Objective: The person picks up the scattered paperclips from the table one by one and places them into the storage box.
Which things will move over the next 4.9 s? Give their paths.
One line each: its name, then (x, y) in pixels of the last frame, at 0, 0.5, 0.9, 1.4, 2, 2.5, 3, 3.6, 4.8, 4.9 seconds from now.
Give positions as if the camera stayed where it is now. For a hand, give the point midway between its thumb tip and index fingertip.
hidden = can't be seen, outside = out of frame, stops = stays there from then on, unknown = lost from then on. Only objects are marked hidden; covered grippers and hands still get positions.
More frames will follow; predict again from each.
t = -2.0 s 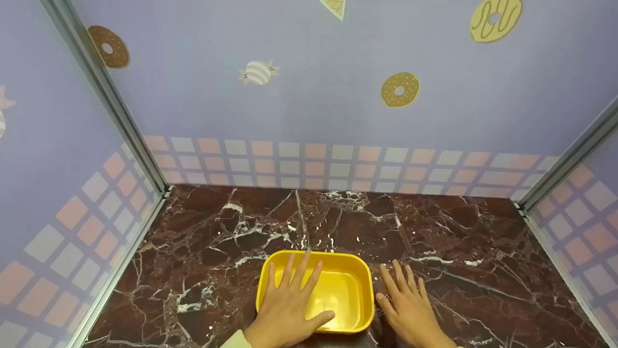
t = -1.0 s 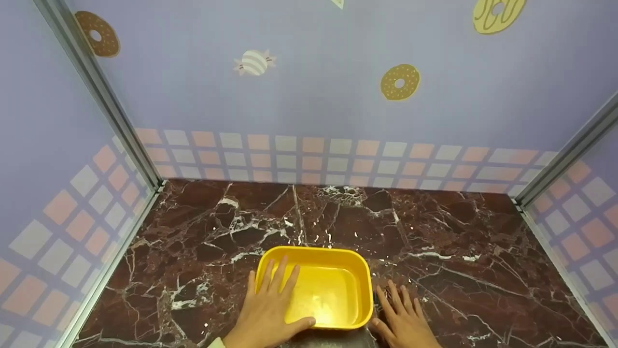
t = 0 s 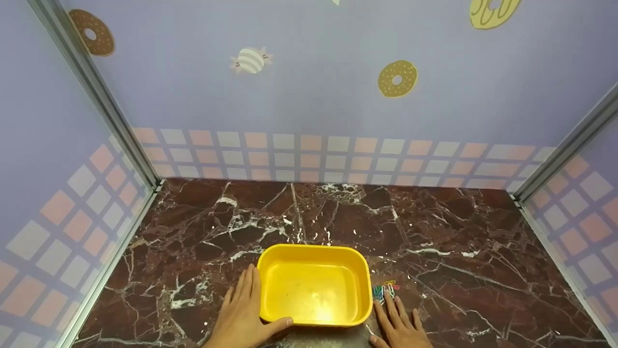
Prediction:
pile of colored paperclips: (384, 286) (383, 280) (382, 272) stops
left hand: (270, 287) (270, 283) (271, 276) stops

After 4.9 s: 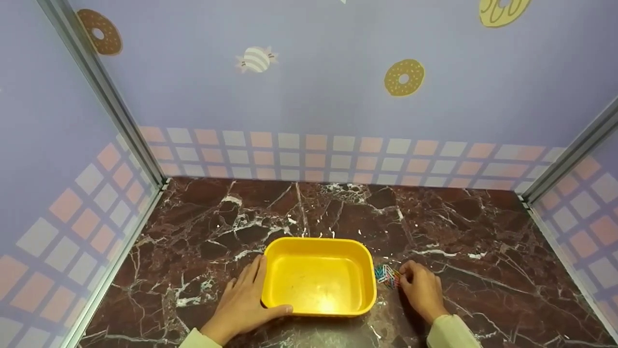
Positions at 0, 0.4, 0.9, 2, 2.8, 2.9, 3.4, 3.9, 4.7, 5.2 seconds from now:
yellow paperclip: (398, 275) (398, 274) (396, 273) (365, 264) (338, 264) (336, 264) (324, 268) (318, 271) (310, 281) (310, 281)
right hand: (398, 271) (399, 272) (396, 271) (362, 261) (335, 260) (333, 261) (322, 264) (316, 266) (331, 253) (341, 253)

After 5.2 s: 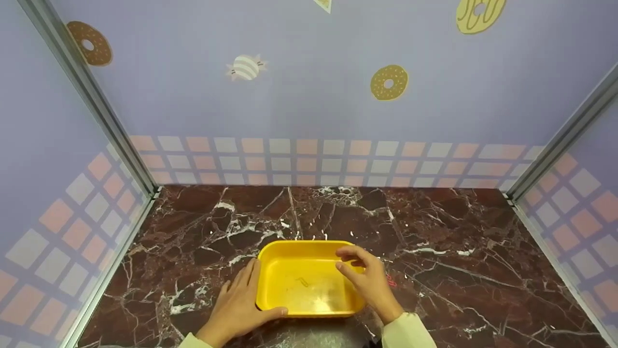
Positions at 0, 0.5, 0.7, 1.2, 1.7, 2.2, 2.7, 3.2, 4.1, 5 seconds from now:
right hand: (333, 253) (346, 257) (352, 258) (365, 259) (376, 261) (382, 264) (385, 267) (386, 271) (388, 274) (387, 279)

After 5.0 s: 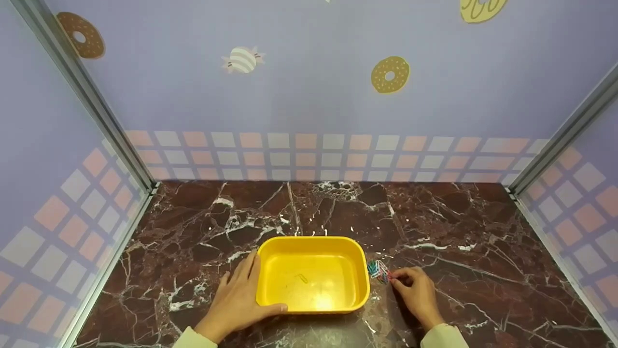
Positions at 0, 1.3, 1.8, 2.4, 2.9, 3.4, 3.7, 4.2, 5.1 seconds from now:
red paperclip: (391, 276) (389, 277) (390, 276) (389, 275) (388, 273) (387, 270) (385, 268) (382, 267) (374, 266)
right hand: (387, 275) (386, 275) (388, 274) (388, 273) (385, 270) (383, 267) (382, 266) (380, 266) (372, 263)

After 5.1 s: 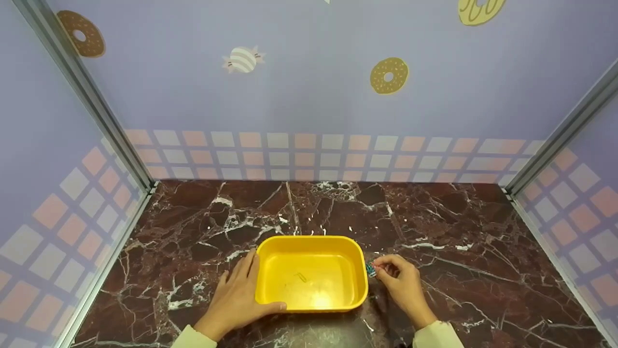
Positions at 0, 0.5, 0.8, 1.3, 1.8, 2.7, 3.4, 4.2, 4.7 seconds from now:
red paperclip: (373, 265) (366, 265) (364, 263) (357, 261) (349, 260) (339, 260) (331, 260) (322, 263) (319, 262)
right hand: (371, 262) (365, 261) (361, 260) (353, 257) (345, 257) (334, 257) (326, 257) (319, 261) (316, 260)

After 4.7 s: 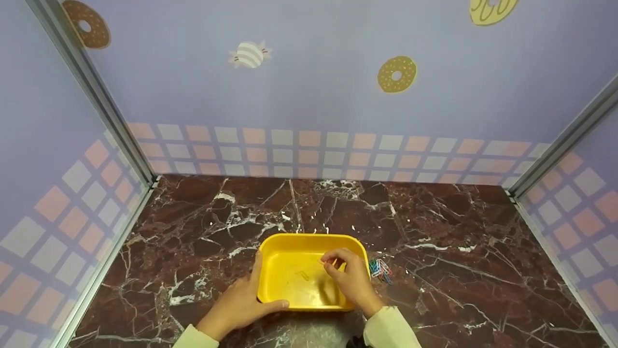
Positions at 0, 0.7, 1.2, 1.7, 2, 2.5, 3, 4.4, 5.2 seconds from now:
red paperclip: (323, 261) (319, 261) (316, 263) (312, 272) stops
right hand: (319, 258) (316, 258) (314, 259) (317, 256) (321, 254) (327, 254) (338, 253) (378, 260) (375, 267)

